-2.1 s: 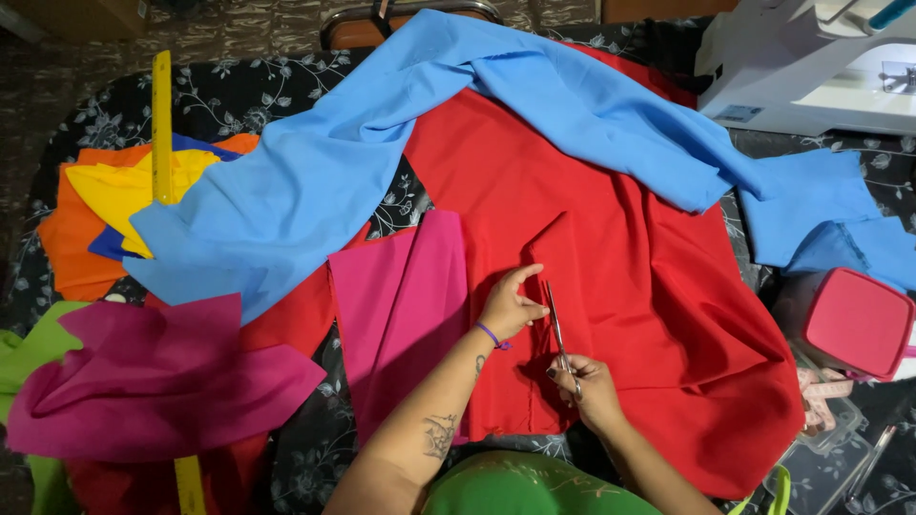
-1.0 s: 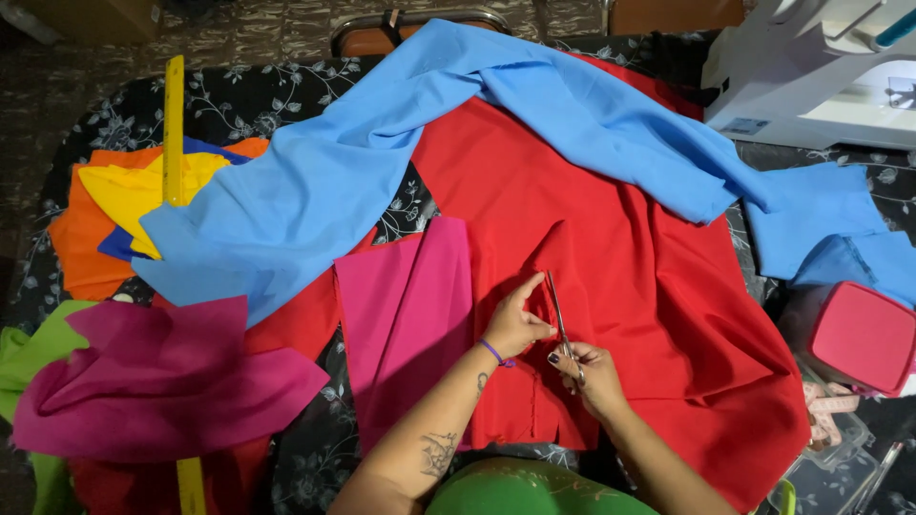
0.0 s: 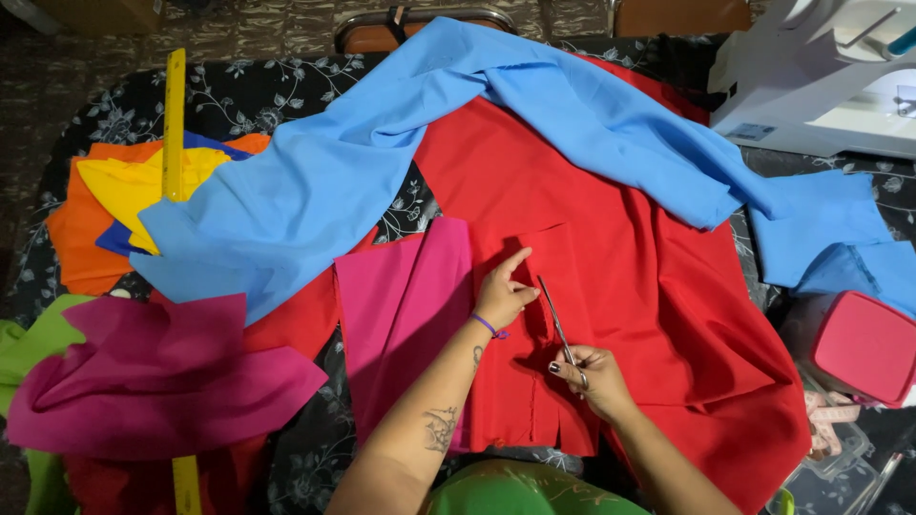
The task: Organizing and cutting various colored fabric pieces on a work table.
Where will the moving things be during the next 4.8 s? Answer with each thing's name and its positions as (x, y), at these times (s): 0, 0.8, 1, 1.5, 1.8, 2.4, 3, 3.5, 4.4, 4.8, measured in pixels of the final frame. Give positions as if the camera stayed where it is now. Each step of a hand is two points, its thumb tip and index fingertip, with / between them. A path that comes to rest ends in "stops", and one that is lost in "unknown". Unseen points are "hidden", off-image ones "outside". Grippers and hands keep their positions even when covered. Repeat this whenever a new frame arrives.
metal scissors: (564, 340) (554, 319) (552, 321) (545, 302) (544, 299) (565, 310) (571, 385) (586, 422) (573, 390) (635, 407)
large red fabric: (623, 293) (621, 289) (621, 288) (623, 289) (622, 287) (599, 275) stops
magenta fabric piece: (405, 322) (405, 322) (405, 322) (405, 322) (405, 322) (405, 322) (405, 322) (405, 322) (413, 343) (415, 363)
left hand: (537, 292)/(530, 250) (533, 295)/(526, 249) (533, 294)/(525, 247) (530, 299)/(517, 248) (528, 299)/(518, 249) (515, 309)/(506, 257) (560, 419)/(566, 394) (559, 463)/(566, 421) (386, 392)/(381, 397) (502, 414)/(501, 399)
right hand: (551, 363)/(558, 363) (541, 339)/(547, 342) (538, 341)/(545, 342) (534, 319)/(538, 321) (532, 314)/(537, 318) (548, 336)/(557, 334) (574, 435)/(574, 411) (850, 433)/(845, 413) (570, 403)/(583, 389) (618, 419)/(630, 409)

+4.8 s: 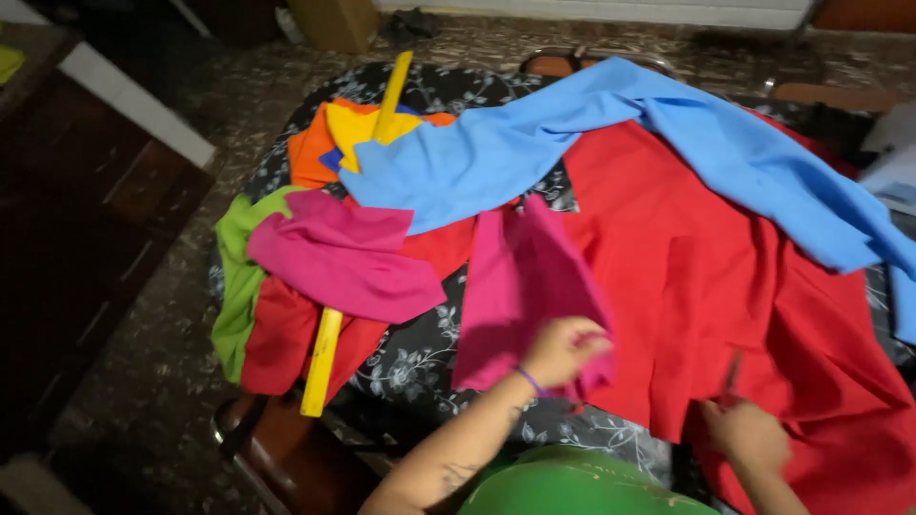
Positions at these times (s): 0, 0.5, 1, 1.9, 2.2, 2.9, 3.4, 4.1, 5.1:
metal scissors: (730, 389) (751, 397) (749, 381) stops
magenta fabric piece: (530, 300) (628, 294) stops
magenta fabric piece: (343, 257) (343, 257) (349, 257) (517, 359) (485, 370) stops
long light blue fabric: (584, 103) (584, 103) (584, 103) (584, 103) (592, 104) (596, 119) (589, 119) (587, 115) (582, 107)
small red fabric piece: (444, 250) (444, 250) (444, 250) (444, 250) (444, 250) (408, 195) (378, 142) (268, 122) (268, 122)
bunch of yellow fabric pieces: (361, 129) (361, 129) (361, 129) (361, 129) (361, 129) (361, 129) (361, 129) (383, 124) (420, 233)
left hand: (607, 342)/(605, 337) (466, 311)/(447, 290) (309, 266)/(272, 281) (438, 253)/(420, 230) (398, 207)/(378, 200) (403, 169)/(376, 152) (430, 181)/(436, 184) (366, 141)/(368, 134) (361, 207)/(352, 207)
right hand: (708, 404)/(720, 408) (711, 421)/(735, 406) (614, 387)/(648, 360) (521, 365)/(517, 320) (525, 368)/(523, 330) (535, 295)/(547, 304) (539, 297)/(547, 305) (540, 295)/(546, 302) (540, 292)/(556, 293)

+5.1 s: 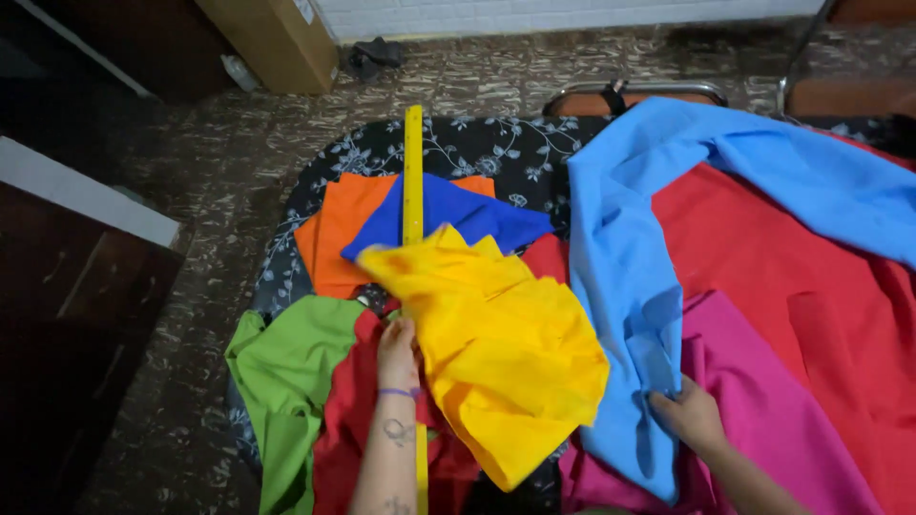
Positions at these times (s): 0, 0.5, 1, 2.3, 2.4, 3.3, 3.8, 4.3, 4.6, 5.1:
bunch of yellow fabric pieces: (494, 343) (499, 355) (566, 372) (463, 299) (465, 296) (475, 291) (386, 182) (364, 250) stops
left hand: (419, 326)/(402, 322) (459, 381)/(456, 365) (570, 424)/(556, 394) (462, 283)/(442, 301) (463, 287)/(456, 309) (470, 283)/(462, 305) (366, 199)/(363, 195) (372, 273)/(376, 261) (575, 389)/(541, 310) (468, 271)/(478, 243)
right hand: (654, 393)/(664, 385) (642, 411)/(672, 367) (662, 447)/(647, 420) (689, 432)/(675, 421) (683, 432)/(670, 423) (661, 419)/(652, 415) (687, 414)/(681, 407) (684, 413)/(700, 426) (631, 398)/(625, 388) (693, 433)/(708, 420)

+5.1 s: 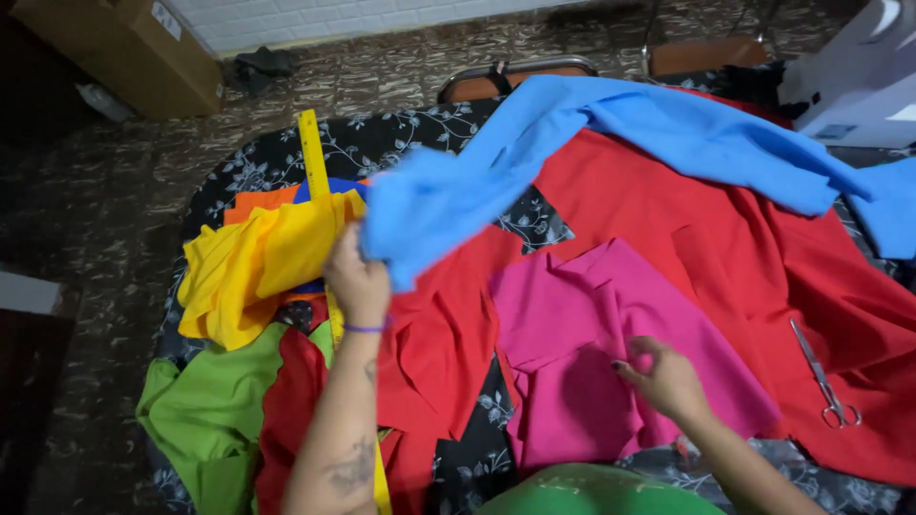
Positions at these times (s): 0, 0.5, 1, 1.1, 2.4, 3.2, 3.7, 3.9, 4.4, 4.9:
magenta fabric piece: (623, 308) (623, 308) (669, 355) (682, 364) hidden hidden hidden hidden hidden (729, 484)
magenta fabric piece: (575, 408) (585, 413) (602, 417) (607, 415) outside outside outside outside outside (676, 451)
left hand: (382, 261)/(385, 231) (547, 381)/(529, 346) (561, 376)/(554, 368) (553, 374)/(546, 367) outside outside outside outside outside (496, 352)/(481, 318)
right hand: (615, 368)/(626, 353) (653, 377)/(673, 354) (665, 378)/(663, 374) (679, 369)/(673, 368) outside (874, 412)/(888, 343) outside/(858, 434) (757, 471)/(775, 469) (891, 474)/(862, 475) (690, 294)/(683, 261)

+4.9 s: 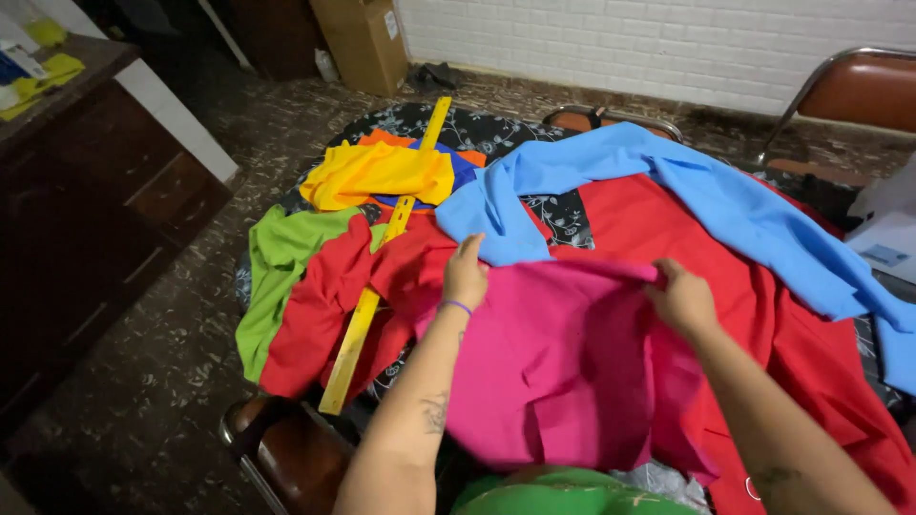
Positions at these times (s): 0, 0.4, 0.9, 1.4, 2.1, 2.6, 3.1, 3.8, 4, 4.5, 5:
magenta fabric piece: (572, 351) (566, 310) (566, 310) (566, 310) (566, 310) (566, 310) (566, 310) (566, 310) (566, 310) (554, 364) (559, 374)
magenta fabric piece: (572, 379) (583, 388) (578, 386) (609, 393) (546, 328) (542, 356) (536, 355) (545, 363) (548, 363) (551, 365) (562, 371)
left hand: (484, 267)/(484, 236) (542, 418)/(528, 425) (574, 413)/(568, 385) (500, 347)/(526, 329) (415, 378)/(438, 362) (483, 458)/(472, 441) (443, 444)/(443, 427) (427, 439)/(428, 438) (453, 464)/(441, 431) (443, 442)/(443, 443) (454, 446)/(452, 450)
right hand: (648, 290)/(656, 266) (597, 429)/(598, 399) (604, 417)/(590, 410) (716, 384)/(702, 364) (731, 325)/(701, 311) (687, 395)/(689, 379) (658, 394)/(647, 391) (716, 396)/(737, 384) (613, 416)/(638, 372) (700, 401)/(705, 424) (715, 412)/(752, 413)

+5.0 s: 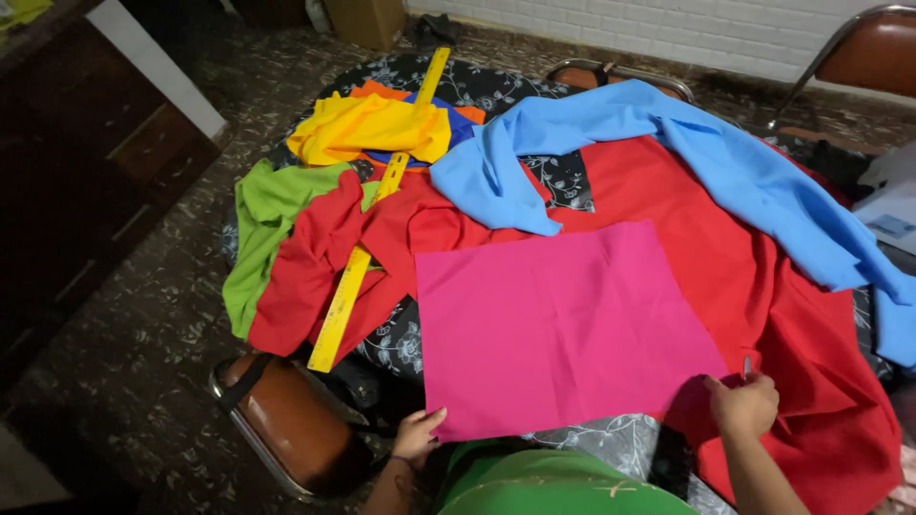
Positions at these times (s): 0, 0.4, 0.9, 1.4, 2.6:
magenta fabric piece: (558, 336) (559, 337) (561, 339) (549, 337) (461, 329)
magenta fabric piece: (558, 336) (559, 336) (561, 338) (549, 337) (462, 329)
left hand: (447, 408)/(446, 411) (445, 406)/(438, 402) (457, 399)/(456, 400) (455, 402)/(457, 397) (419, 358)/(430, 354)
right hand: (708, 378)/(745, 380) (716, 377)/(727, 383) (689, 374)/(729, 351) (663, 354)/(667, 341) (542, 338)/(533, 345)

